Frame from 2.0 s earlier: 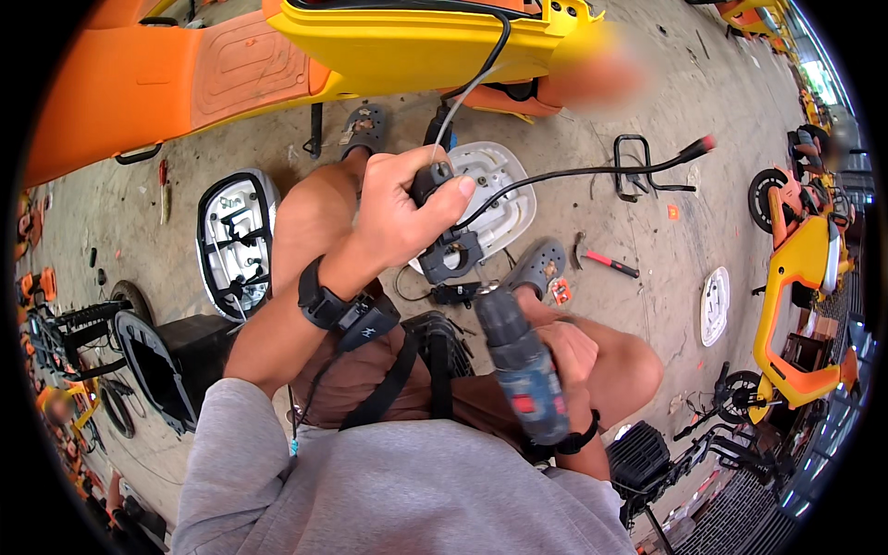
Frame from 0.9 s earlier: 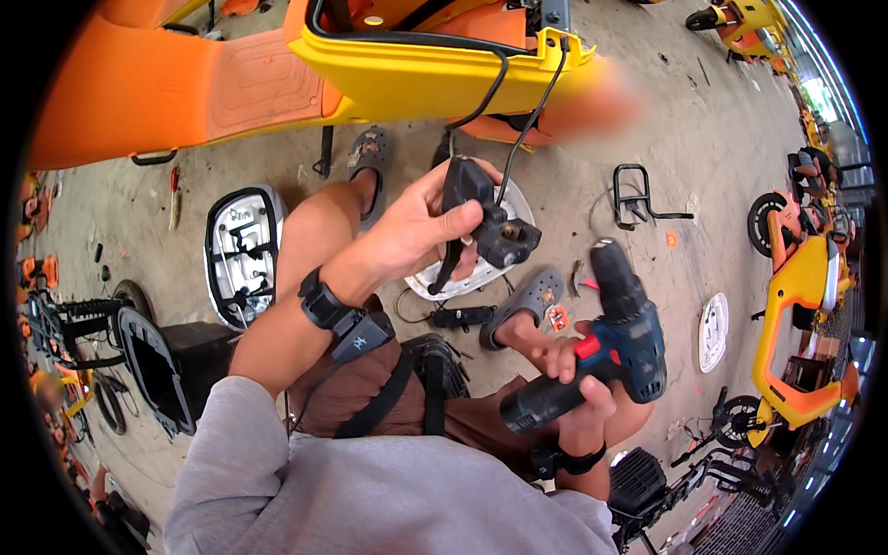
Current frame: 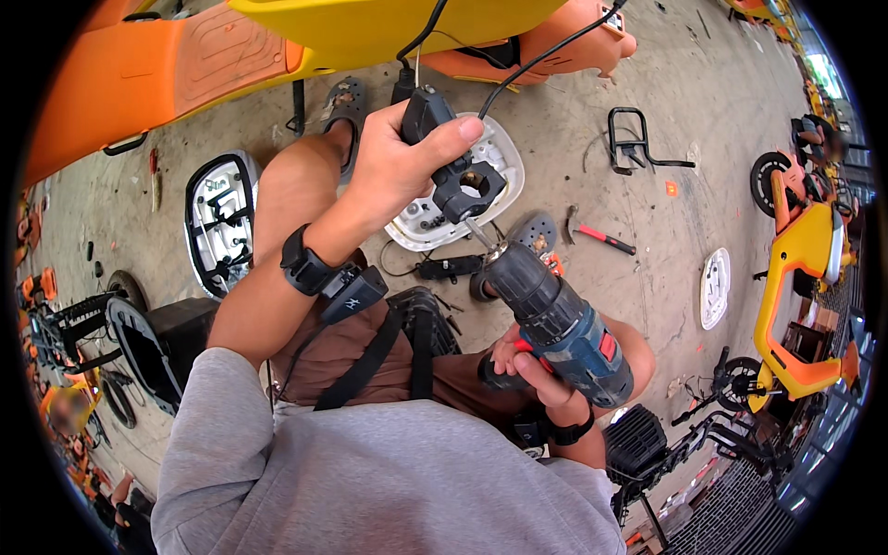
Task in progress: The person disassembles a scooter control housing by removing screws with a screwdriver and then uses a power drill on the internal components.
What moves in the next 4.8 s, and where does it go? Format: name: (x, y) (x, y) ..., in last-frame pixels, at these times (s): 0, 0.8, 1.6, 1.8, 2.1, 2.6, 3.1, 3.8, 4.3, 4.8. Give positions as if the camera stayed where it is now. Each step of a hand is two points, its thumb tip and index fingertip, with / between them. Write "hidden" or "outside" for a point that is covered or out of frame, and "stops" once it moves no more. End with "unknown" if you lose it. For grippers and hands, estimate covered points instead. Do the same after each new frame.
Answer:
black brake lever housing with cable: (447, 153) (444, 152) (441, 154) (442, 155) (441, 154) (440, 153) (440, 153) (442, 158) (438, 162) (426, 168)
blue cordless drill: (569, 333) (571, 327) (570, 319) (571, 318) (571, 315) (570, 315) (568, 317) (532, 348) (507, 347) (474, 328)
left hand: (474, 124)/(447, 144) (486, 144)/(446, 147) (484, 145)/(446, 147) (486, 146)/(447, 147) (487, 145)/(448, 146) (487, 143)/(447, 149) (488, 142)/(448, 148) (481, 154)/(452, 157) (472, 163)/(442, 144) (457, 174)/(411, 146)
right hand: (531, 337)/(506, 349) (513, 351)/(513, 333) (517, 350)/(517, 322) (518, 349)/(518, 322) (520, 349)/(514, 325) (519, 346)/(514, 334) (520, 345)/(514, 334) (520, 328)/(521, 321) (516, 334)/(514, 321) (518, 313)/(511, 291)

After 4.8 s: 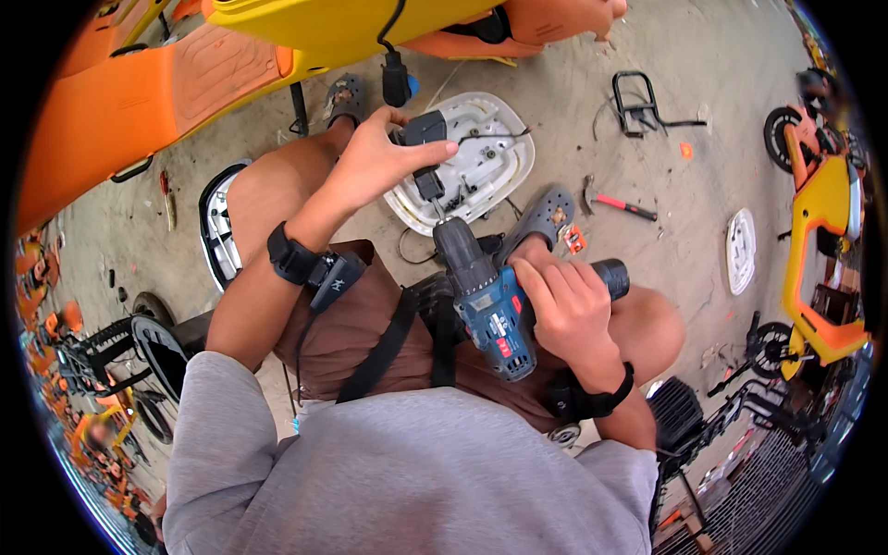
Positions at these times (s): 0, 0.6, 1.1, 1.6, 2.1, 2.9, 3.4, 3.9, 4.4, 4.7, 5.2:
black brake lever housing with cable: (425, 148) (440, 144) (453, 145) (477, 160) (472, 146) (423, 201) (476, 153) (554, 159) (549, 159) (547, 152) (531, 179)
blue cordless drill: (491, 305) (495, 314) (588, 391) (681, 359) hidden hidden hidden hidden hidden hidden hidden
left hand: (455, 148)/(408, 129) (466, 139)/(439, 137) (464, 92)/(465, 131) (451, 97)/(469, 146) (453, 95)/(461, 132) (387, 113)/(455, 171) (420, 93)/(481, 111) (488, 171)/(493, 186) (496, 186)/(489, 191) (496, 176)/(492, 179) (495, 176)/(501, 131)
right hand: (536, 286)/(525, 263) (545, 298)/(532, 268) (635, 365)/(646, 342) (658, 363)/(667, 366) (550, 338)/(560, 338) (671, 337)/(678, 322) (465, 210)/(483, 153) (571, 170)/(549, 169) (563, 168)/(537, 182) (561, 160)/(534, 170) (547, 187)/(516, 183)

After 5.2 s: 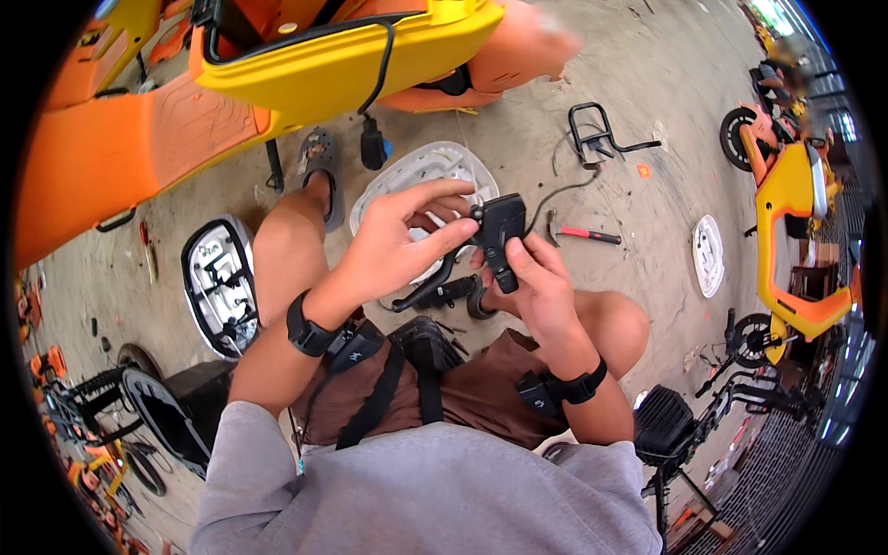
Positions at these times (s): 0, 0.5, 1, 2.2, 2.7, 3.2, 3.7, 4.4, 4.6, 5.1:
black brake lever housing with cable: (499, 230) (495, 245) (486, 247) (482, 257) (480, 248) (467, 253) (478, 239) (487, 248) (481, 241) (475, 240)
left hand: (468, 232)/(471, 190) (468, 209)/(475, 198) (460, 204)/(460, 206) (466, 237)/(486, 215) (466, 286)/(492, 200) (473, 312)/(489, 201) (483, 301)/(469, 181) (463, 259)/(459, 248) (465, 269)/(466, 218) (481, 292)/(476, 209)
right hand: (514, 236)/(486, 234) (511, 249)/(484, 238) (500, 255)/(480, 253) (500, 261)/(476, 250) (491, 258)/(472, 247) (469, 265)/(463, 246) (485, 248)/(469, 232) (505, 237)/(477, 249) (502, 228)/(475, 239) (534, 215)/(486, 239)

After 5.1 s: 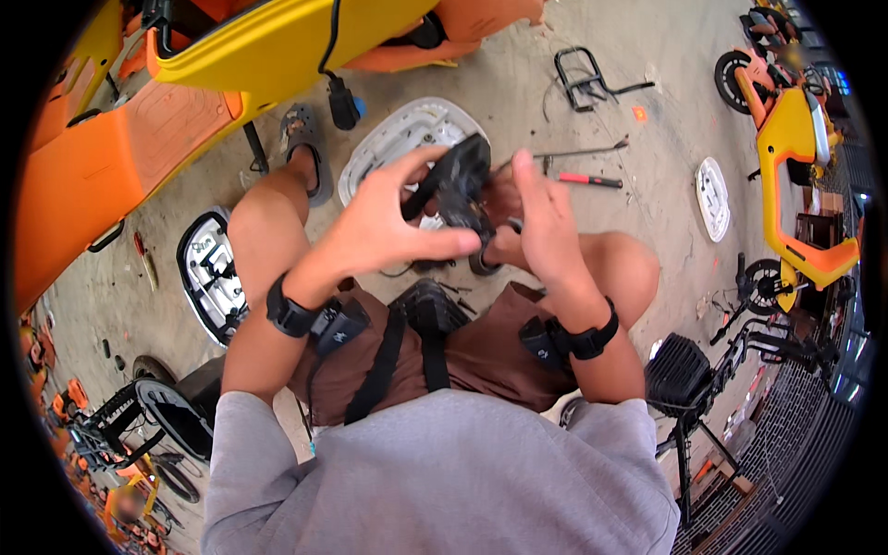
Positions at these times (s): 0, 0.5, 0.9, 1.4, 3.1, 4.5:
black brake lever housing with cable: (461, 187) (468, 210) (461, 198) (400, 147) (408, 99) (455, 151)
silver socket wrench: hidden hidden hidden hidden (550, 356) (679, 255)
left hand: (473, 243)/(460, 155) (454, 289)/(470, 150) (460, 272)/(463, 124) (391, 131)/(400, 138) (389, 58)/(438, 87) (471, 213)/(445, 84)
right hand: (523, 154)/(474, 187) (548, 169)/(505, 201) (560, 146)/(506, 194) (544, 159)/(520, 171) (551, 359)/(547, 356) (702, 273)/(717, 232)

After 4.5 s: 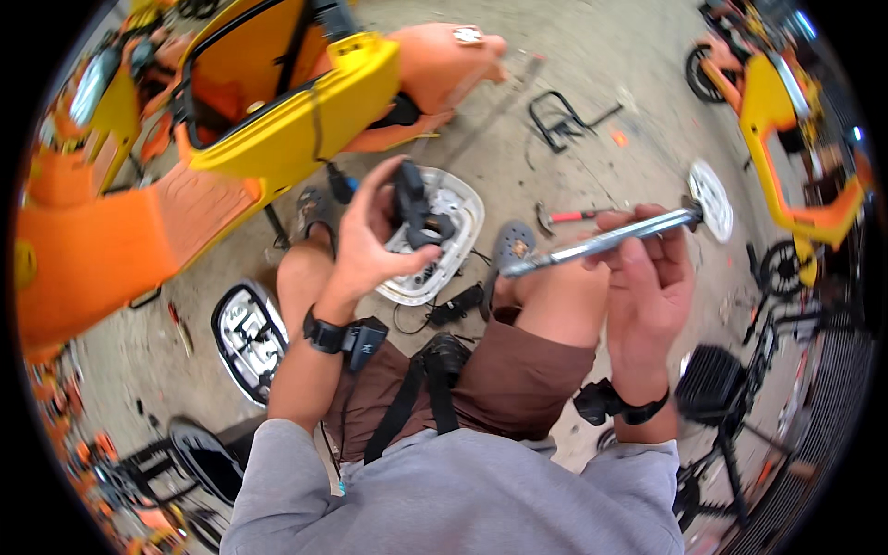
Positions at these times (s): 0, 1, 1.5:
black brake lever housing with cable: (416, 208) (396, 211) (404, 205)
silver socket wrench: (604, 241) (422, 230) (397, 266)
left hand: (436, 253)/(402, 158) (420, 257)/(384, 166) (406, 217)/(403, 169)
right hand: (629, 250)/(637, 209) (435, 256)/(422, 212) (421, 249)/(413, 193)

